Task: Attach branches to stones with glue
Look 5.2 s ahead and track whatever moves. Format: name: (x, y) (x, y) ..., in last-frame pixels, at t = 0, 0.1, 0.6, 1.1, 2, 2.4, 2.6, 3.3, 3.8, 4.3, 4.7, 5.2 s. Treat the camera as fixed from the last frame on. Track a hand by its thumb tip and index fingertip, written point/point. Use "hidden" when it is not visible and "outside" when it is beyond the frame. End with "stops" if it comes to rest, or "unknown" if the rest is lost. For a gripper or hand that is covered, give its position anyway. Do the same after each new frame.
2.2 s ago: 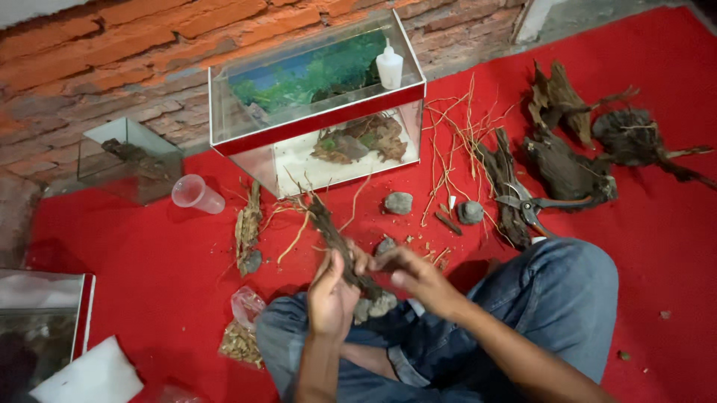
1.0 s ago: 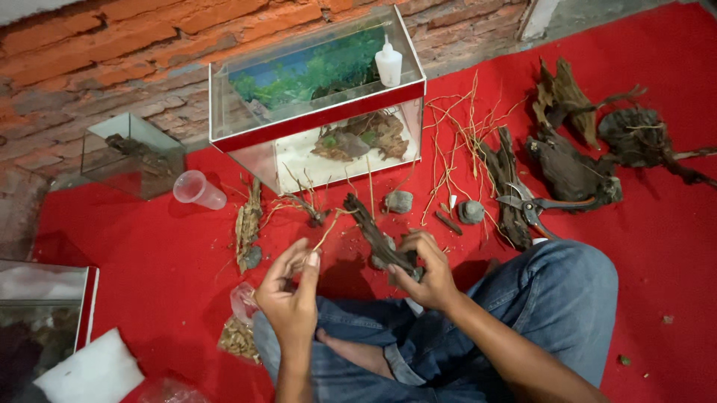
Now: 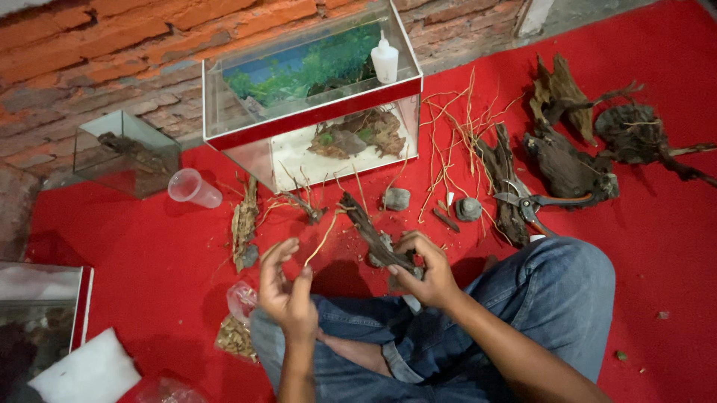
dark driftwood branch with twigs and stone base: (379, 242) (376, 244) (366, 254) (367, 253) (367, 253) (367, 253) (366, 253) (366, 253) (373, 248) (403, 238) (402, 239) (408, 242)
left hand: (306, 267)/(289, 243) (313, 247)/(301, 232) (333, 231)/(325, 215) (332, 230)/(326, 215) (333, 229)/(327, 214) (330, 231)/(326, 215) (325, 230)/(328, 216) (322, 231)/(320, 224) (314, 229)/(313, 220) (346, 257)/(343, 250) (362, 248)/(358, 242) (356, 251)/(353, 233)
right hand: (391, 266)/(399, 257) (387, 267)/(394, 256) (382, 277)/(388, 264) (383, 278)/(388, 263) (383, 276)/(389, 263) (383, 278)/(389, 264) (382, 279)/(388, 264) (384, 277)/(388, 264) (385, 275)/(387, 265) (424, 251)/(404, 256) (423, 251)/(406, 261) (429, 252)/(410, 263)

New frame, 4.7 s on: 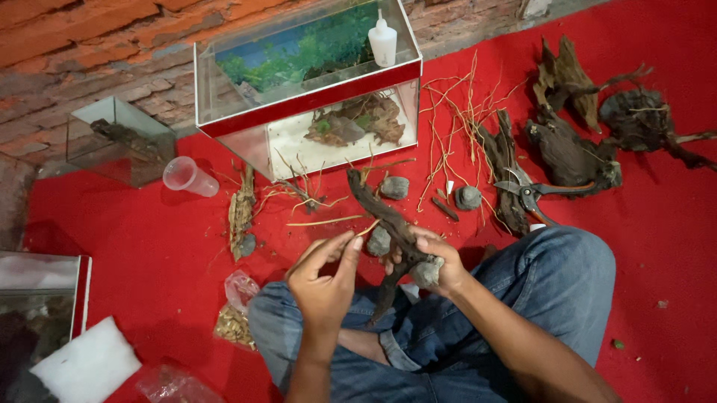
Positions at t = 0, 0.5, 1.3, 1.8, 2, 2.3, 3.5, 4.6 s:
dark driftwood branch with twigs and stone base: (398, 229) (403, 232) (390, 225) (347, 215) (347, 212) (355, 207) (365, 215) (359, 223)
left hand: (355, 239)/(351, 233) (350, 243)/(347, 223) (382, 272)/(388, 281) (343, 243)/(349, 245) (338, 233)/(341, 231) (343, 230)/(342, 234) (347, 234)/(348, 230) (346, 235)/(342, 227)
right hand: (418, 242)/(402, 252) (424, 243)/(406, 254) (409, 239)/(399, 236) (400, 221)/(398, 214) (399, 227)/(400, 222) (402, 236)/(401, 232) (397, 245)/(400, 238) (435, 242)/(437, 234)

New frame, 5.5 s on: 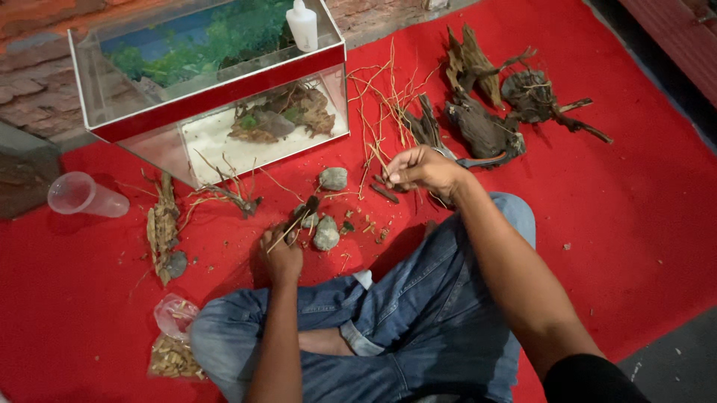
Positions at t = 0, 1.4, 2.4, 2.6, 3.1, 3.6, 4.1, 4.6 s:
left hand: (291, 233)/(284, 225) (315, 243)/(291, 214) (321, 218)/(304, 208) (318, 216)/(303, 208) (318, 216)/(305, 209) (321, 226)/(301, 207) (320, 213)/(308, 207) (308, 205)/(317, 212)
right hand: (390, 182)/(384, 177) (339, 227)/(351, 227) (334, 225)/(344, 225) (333, 225)/(345, 227) (333, 225)/(341, 225) (338, 220)/(339, 220) (338, 216)/(335, 215) (350, 214)/(342, 212)

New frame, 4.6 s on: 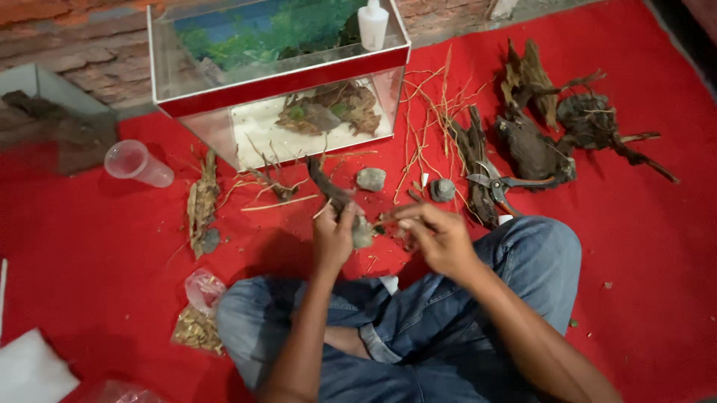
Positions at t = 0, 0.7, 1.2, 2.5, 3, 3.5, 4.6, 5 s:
dark driftwood branch with twigs and stone base: (338, 201) (360, 217) (355, 225) (365, 220) (358, 245) (337, 259) (338, 202) (362, 204)
left hand: (350, 204)/(358, 212) (380, 229)/(372, 236) (373, 235)/(374, 239) (377, 239)/(376, 242) (374, 249)/(387, 254) (335, 275)/(361, 282) (343, 213)/(335, 220) (365, 223)/(353, 225)
right hand: (398, 220)/(391, 217) (385, 289)/(373, 285) (402, 253)/(403, 213) (378, 228)/(381, 194) (415, 245)/(417, 244) (427, 226)/(425, 227) (417, 238)/(418, 240) (404, 235)/(405, 220)

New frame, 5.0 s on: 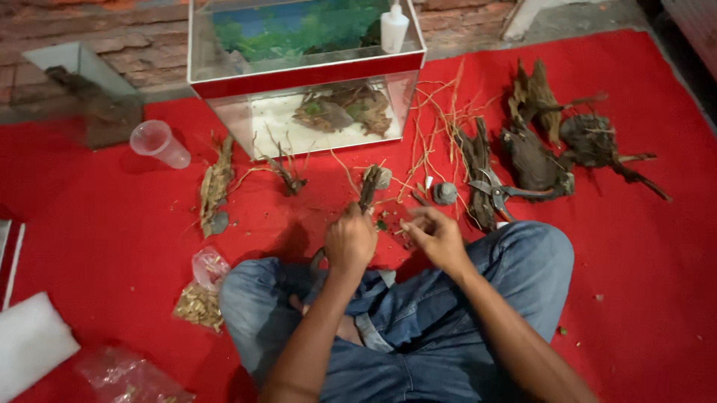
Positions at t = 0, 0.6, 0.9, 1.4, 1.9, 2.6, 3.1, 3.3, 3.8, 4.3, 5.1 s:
dark driftwood branch with twigs and stone base: (367, 196) (372, 210) (365, 222) (362, 227) (360, 225) (349, 242) (347, 217) (338, 167) (358, 158) (363, 162) (376, 196)
left hand: (368, 213)/(357, 215) (372, 232)/(364, 222) (367, 239)/(357, 217) (366, 243)/(355, 223) (363, 241)/(355, 226) (356, 253)/(353, 246) (354, 232)/(346, 218) (342, 177)/(338, 176) (362, 166)/(362, 160) (368, 164)/(366, 153) (367, 190)/(395, 186)
right hand: (404, 228)/(406, 214) (381, 224)/(380, 226) (376, 234)/(373, 233) (372, 239)/(370, 237) (369, 238)/(370, 230) (375, 235)/(373, 240) (372, 238)/(372, 244) (372, 238)/(374, 244) (371, 241)/(380, 252) (369, 246)/(374, 253) (441, 173)/(431, 185)

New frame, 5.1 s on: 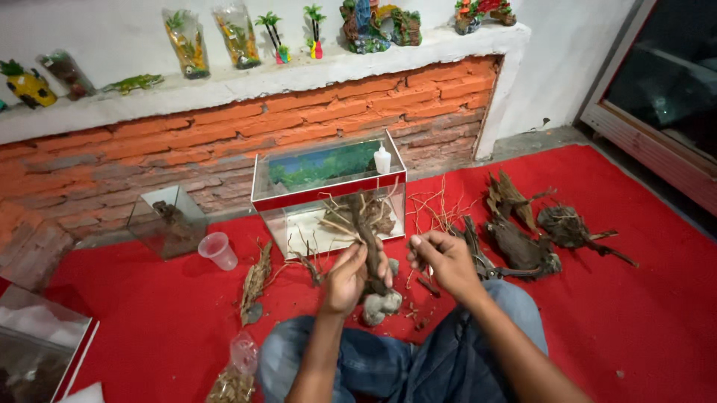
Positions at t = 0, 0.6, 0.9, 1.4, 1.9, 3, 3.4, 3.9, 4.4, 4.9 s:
dark driftwood branch with twigs and stone base: (371, 252) (370, 258) (379, 266) (357, 283) (358, 278) (375, 280) (376, 282) (377, 282) (376, 284) (379, 288)
white glue bottle: (382, 160) (382, 160) (382, 160) (382, 160) (382, 160) (399, 260) (396, 261) (395, 262) (408, 266) (405, 290)
left hand: (364, 247)/(382, 246) (364, 257)/(381, 257) (388, 267)/(389, 264) (351, 283)/(361, 285) (356, 278)/(366, 283) (382, 276)/(389, 280) (378, 280)/(386, 286) (379, 279)/(386, 283) (387, 274)/(384, 281) (384, 281)/(388, 285)
right hand: (414, 239)/(410, 248) (418, 252)/(417, 262) (403, 257)/(399, 251) (420, 241)/(419, 247) (373, 169)/(393, 150) (396, 267)/(395, 255) (394, 268)/(396, 257) (394, 270)/(396, 259) (402, 274)/(400, 260) (403, 289)/(405, 282)

